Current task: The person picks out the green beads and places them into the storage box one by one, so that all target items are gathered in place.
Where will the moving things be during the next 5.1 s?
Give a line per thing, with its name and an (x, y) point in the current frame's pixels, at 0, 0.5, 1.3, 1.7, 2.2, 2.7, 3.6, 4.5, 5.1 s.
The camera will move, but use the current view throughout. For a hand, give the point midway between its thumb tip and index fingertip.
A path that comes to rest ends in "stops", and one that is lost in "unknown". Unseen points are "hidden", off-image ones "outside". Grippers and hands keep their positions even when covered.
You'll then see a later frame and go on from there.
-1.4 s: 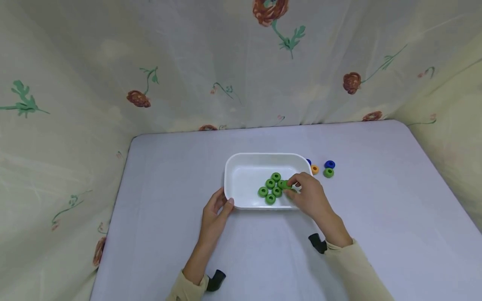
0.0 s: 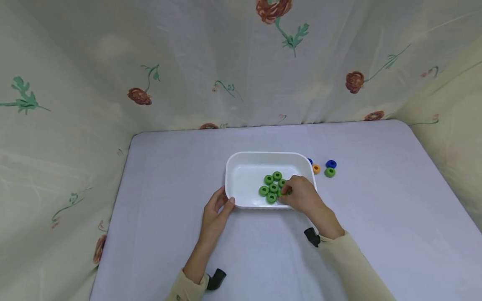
green bead: (330, 172) (330, 172) (330, 172) (330, 173) (329, 173) (330, 172) (330, 173) (327, 175) (322, 165)
right hand: (284, 195) (282, 192) (292, 177) (318, 168) (330, 172) (329, 173) (329, 174) (326, 175) (321, 166)

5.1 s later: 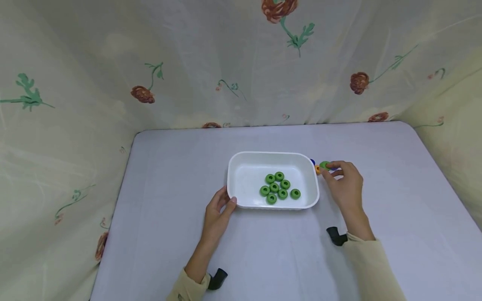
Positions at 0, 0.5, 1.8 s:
green bead: (325, 166) (307, 169) hidden
right hand: (324, 167) (307, 171) unknown

